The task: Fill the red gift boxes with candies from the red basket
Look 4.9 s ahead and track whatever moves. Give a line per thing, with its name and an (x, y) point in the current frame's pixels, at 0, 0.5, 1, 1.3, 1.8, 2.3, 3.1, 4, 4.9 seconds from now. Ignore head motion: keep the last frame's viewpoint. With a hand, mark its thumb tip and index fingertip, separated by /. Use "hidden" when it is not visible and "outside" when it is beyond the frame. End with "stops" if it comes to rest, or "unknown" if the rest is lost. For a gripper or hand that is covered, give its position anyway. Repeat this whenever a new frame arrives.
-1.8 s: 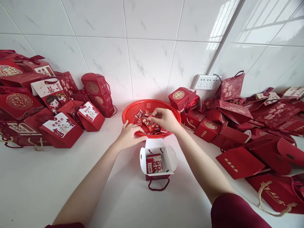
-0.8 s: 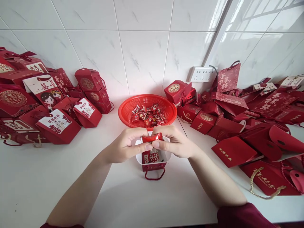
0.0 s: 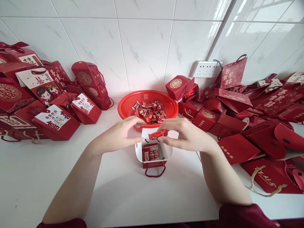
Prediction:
small red gift box with gold emblem and cord handle: (153, 153) (153, 153) (153, 153) (153, 153) (153, 153) (158, 158) (146, 147) (144, 154) (146, 158)
small red wrapped candy: (158, 134) (156, 158) (156, 158) (156, 158) (156, 158) (156, 158) hidden hidden hidden
left hand: (146, 138)/(147, 125) (137, 126)/(134, 124) (136, 125)/(134, 125) (136, 125)/(134, 125) (137, 125)/(135, 124) (146, 160)/(131, 159) (138, 128)/(137, 135) (139, 170)/(141, 136) (141, 159)/(145, 140)
right hand: (160, 140)/(154, 138) (150, 110)/(152, 114) (153, 106)/(151, 106) (147, 116)/(142, 115) (156, 111)/(157, 114) (175, 143)/(169, 138) (173, 137)/(173, 140) (151, 154)/(153, 136) (153, 152)/(144, 148)

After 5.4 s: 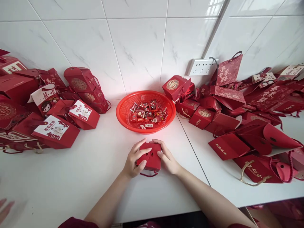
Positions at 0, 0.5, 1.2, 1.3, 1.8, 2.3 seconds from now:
small red gift box with gold emblem and cord handle: (149, 157) (149, 152) (114, 152) (112, 150) (91, 112) (109, 109)
left hand: (145, 160)/(151, 149) (156, 167)/(152, 148) (119, 159)/(112, 147) (118, 157)/(110, 145) (96, 116)/(85, 106) (113, 115)/(109, 107)
right hand: (158, 151)/(153, 141) (159, 154)/(155, 149) (158, 157)/(153, 152) (157, 157)/(152, 154) stops

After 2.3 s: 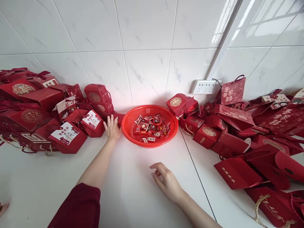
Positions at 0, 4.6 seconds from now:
left hand: (121, 125)/(118, 118) outside
right hand: (155, 174)/(150, 170) (221, 158)/(222, 165)

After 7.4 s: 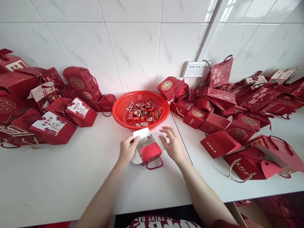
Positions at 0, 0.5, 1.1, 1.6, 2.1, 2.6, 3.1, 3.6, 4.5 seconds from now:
small red gift box with white lining and cord handle: (148, 149) (151, 151) (155, 150) (152, 148) (145, 147) stops
red snack packet with large black character: hidden hidden hidden hidden hidden hidden hidden (149, 118) (146, 148)
left hand: (139, 137)/(140, 141) (140, 139)/(136, 148) (141, 146)/(142, 158) (137, 155)/(140, 161) (125, 135)/(127, 151) (128, 135)/(124, 143) (128, 135)/(126, 142) (128, 135)/(126, 141) (129, 135)/(129, 140)
right hand: (161, 136)/(159, 132) (154, 158)/(151, 147) (176, 151)/(177, 151) (169, 146)/(165, 145) (149, 115)/(147, 114) (134, 114)/(130, 112) (127, 113)/(125, 114) (144, 123)/(145, 116) (151, 120)/(148, 121)

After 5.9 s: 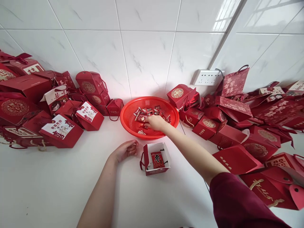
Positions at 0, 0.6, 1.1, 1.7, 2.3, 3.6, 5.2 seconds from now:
red candy packet with white label: (147, 125) (158, 127) (153, 127) (148, 125) (155, 126) (158, 159) (158, 159)
left hand: (137, 141)/(139, 147) (156, 130)/(156, 127) (150, 126)/(153, 125) (146, 121)/(148, 122) (62, 121)/(111, 139) (147, 125)/(143, 131) (140, 131)/(134, 141)
right hand: (147, 124)/(147, 125) (169, 121)/(172, 125) (160, 123)/(159, 123) (157, 121)/(154, 113) (162, 120)/(160, 119) (156, 145)/(157, 142) (150, 129)/(151, 126)

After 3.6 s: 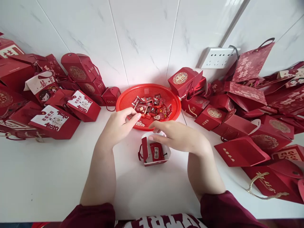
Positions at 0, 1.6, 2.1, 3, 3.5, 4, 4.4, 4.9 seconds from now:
small gold and red wrapped candy: hidden hidden hidden hidden hidden (156, 108) (156, 118) (158, 118)
left hand: (141, 115)/(136, 122) (135, 122)/(129, 133) (135, 126)/(126, 134) (135, 127)/(127, 134) (136, 127)/(127, 134) (149, 117)/(142, 127) (154, 120)/(149, 131) (153, 119)/(147, 132)
right hand: (152, 139)/(153, 134) (147, 119)/(148, 117) (146, 126)/(141, 127) (164, 118)/(157, 114) (156, 119)/(158, 117) (162, 112)/(156, 113) (161, 124)/(148, 110) (163, 124)/(159, 118)

